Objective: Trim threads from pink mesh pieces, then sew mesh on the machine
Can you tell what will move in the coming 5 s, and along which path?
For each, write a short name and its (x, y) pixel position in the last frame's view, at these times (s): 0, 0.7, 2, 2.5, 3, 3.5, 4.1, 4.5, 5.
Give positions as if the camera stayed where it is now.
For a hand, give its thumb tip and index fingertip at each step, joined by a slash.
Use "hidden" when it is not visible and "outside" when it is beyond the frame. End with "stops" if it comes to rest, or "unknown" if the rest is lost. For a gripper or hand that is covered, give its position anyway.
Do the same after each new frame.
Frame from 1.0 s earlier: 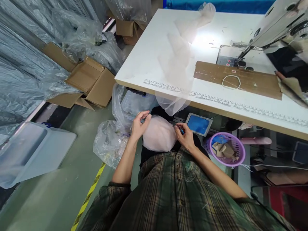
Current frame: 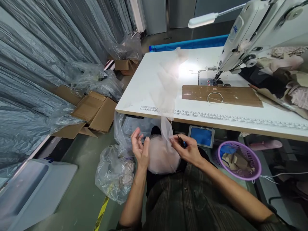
blue thread snips: (182, 142) (184, 156) (178, 157) (179, 151) (191, 145) (182, 163) (176, 153) (174, 149) (174, 150)
chain of sewn sheer pink mesh pieces: (168, 87) (172, 87) (170, 84) (170, 84) (171, 85) (172, 94) (174, 90) stops
left hand: (148, 139)/(140, 131) (169, 151)/(169, 151) (165, 155)/(166, 157) (158, 140)/(157, 134) (168, 132)/(167, 132) (164, 153)/(167, 144) (170, 155)/(170, 153) (169, 153)/(170, 154) (169, 154)/(170, 156)
right hand: (171, 142)/(169, 144) (176, 157)/(173, 157) (168, 164)/(170, 163) (175, 150)/(174, 149) (182, 142)/(179, 142) (176, 165)/(169, 163) (178, 150)/(176, 159) (171, 147)/(172, 155) (170, 150)/(172, 155)

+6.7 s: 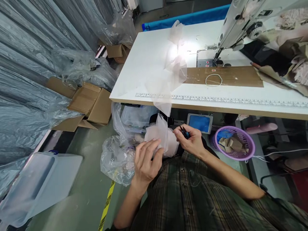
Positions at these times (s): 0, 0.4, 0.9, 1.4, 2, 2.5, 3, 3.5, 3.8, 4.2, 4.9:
blue thread snips: (185, 133) (181, 129) (181, 134) (176, 122) (172, 127) (172, 125) (175, 135) (186, 124) (179, 132) (178, 132) (175, 132)
left hand: (157, 149)/(163, 151) (173, 159)/(179, 154) (166, 127)/(169, 120) (168, 132)/(167, 132) (165, 130)/(166, 131) (167, 131)/(167, 131) (153, 128)/(150, 121) (173, 145)/(166, 128) (155, 137)/(152, 129) (146, 145)/(144, 140) (164, 140)/(158, 129)
right hand: (174, 130)/(176, 138) (171, 129)/(173, 134) (174, 136)/(172, 138) (176, 118)/(172, 129) (172, 127)/(175, 136) (169, 126)/(169, 132) (169, 135)/(171, 139) (179, 123)/(178, 123) (170, 134)/(173, 134) (168, 160)/(160, 160) (169, 131)/(169, 129)

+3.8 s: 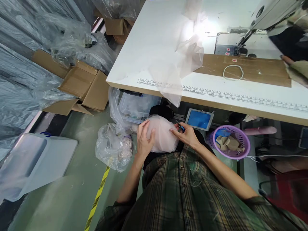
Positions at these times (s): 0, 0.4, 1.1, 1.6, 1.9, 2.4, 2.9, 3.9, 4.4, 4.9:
blue thread snips: (181, 128) (180, 128) (177, 127) (172, 126) (171, 125) (189, 110) (185, 117) hidden hidden hidden
left hand: (155, 131)/(152, 122) (144, 138)/(143, 133) (165, 135)/(159, 122) (165, 136)/(163, 126) (166, 136)/(164, 126) (161, 131)/(154, 119) (149, 119)/(147, 111) (165, 128)/(161, 125) (163, 130)/(159, 129) (152, 126)/(150, 125)
right hand: (171, 130)/(174, 129) (167, 157)/(158, 155) (170, 126)/(170, 123) (166, 126)/(166, 125) (165, 125)/(166, 125) (180, 108)/(177, 105) (174, 115)/(176, 119) (171, 125)/(175, 125) (170, 126)/(175, 126) (173, 124)/(176, 128)

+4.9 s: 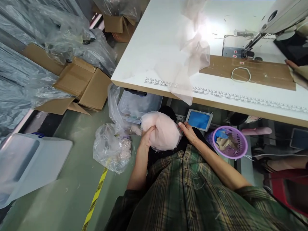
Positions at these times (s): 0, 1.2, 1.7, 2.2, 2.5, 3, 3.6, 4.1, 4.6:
blue thread snips: hidden (172, 129) (171, 130) (168, 129) (164, 128) (207, 127) (193, 135) (200, 145) (187, 131)
stack of pink mesh pieces: (161, 131) hidden hidden (141, 115) (140, 107) stops
chain of sewn sheer pink mesh pieces: (190, 58) (190, 58) (190, 58) (190, 58) (190, 58) (186, 56) (203, 60) (208, 60) (206, 57)
sheer pink mesh piece: hidden hidden hidden hidden hidden hidden (216, 136) (253, 152) (239, 145)
right hand: (178, 124)/(180, 128) (168, 130)/(170, 133) (163, 129)/(167, 136) (161, 128)/(165, 134) (157, 126)/(161, 132) (198, 125)/(196, 129) (183, 135)/(183, 136) (190, 144)/(187, 147) (189, 129)/(184, 137)

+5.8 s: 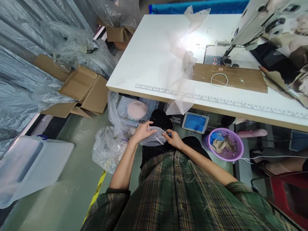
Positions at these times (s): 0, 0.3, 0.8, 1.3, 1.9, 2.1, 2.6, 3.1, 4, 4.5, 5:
blue thread snips: (168, 133) (174, 133) (178, 145) (182, 138) (177, 128) (173, 126) (171, 128) (173, 130) (173, 130) (189, 127) (206, 129)
chain of sewn sheer pink mesh pieces: (184, 64) (184, 64) (179, 70) (180, 71) (180, 71) (180, 71) (180, 71) (180, 71) (180, 71) (180, 67) (187, 61)
sheer pink mesh piece: (179, 107) (179, 107) (169, 127) (167, 136) (168, 137) (168, 138) (165, 139) (165, 142) (158, 135) stops
sheer pink mesh piece: hidden hidden hidden hidden hidden hidden (168, 106) (168, 106) (168, 106) (170, 103) (177, 100)
left hand: (157, 133)/(155, 125) (160, 120)/(159, 113) (163, 146)/(160, 152) (169, 134)/(167, 127) (170, 129)/(168, 128) (169, 128)/(169, 128) (167, 129)/(167, 130) (165, 133)/(166, 134) (161, 139)/(160, 129) (168, 116)/(167, 116) unknown
right hand: (162, 134)/(165, 139) (169, 132)/(168, 131) (170, 144)/(166, 143) (174, 138)/(170, 138) (180, 124)/(174, 134) (174, 124)/(176, 135) (171, 126)/(173, 135) (166, 135)/(168, 137) (168, 130)/(169, 131) (182, 124)/(177, 126) (197, 122)/(191, 124)

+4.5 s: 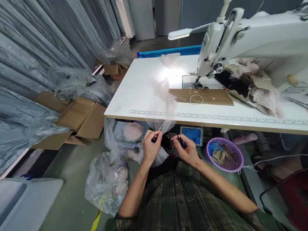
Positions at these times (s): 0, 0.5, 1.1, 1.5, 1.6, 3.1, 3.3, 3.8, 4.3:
blue thread snips: (181, 142) (195, 142) (198, 143) (197, 139) (196, 137) (170, 138) (168, 137) (173, 138) (171, 141)
chain of sewn sheer pink mesh pieces: (165, 95) (169, 90) (173, 85) (170, 90) (172, 89) (168, 92) stops
sheer pink mesh piece: (163, 123) (168, 119) (173, 115) (175, 118) (175, 118) (164, 150) (161, 151) (162, 155) (160, 155)
right hand: (174, 140)/(171, 142) (185, 137)/(182, 139) (189, 139)/(185, 142) (188, 136)/(185, 138) (187, 135)/(184, 138) (170, 136)/(171, 146) (168, 134)/(169, 144) (166, 140)/(165, 144) (171, 140)/(168, 146)

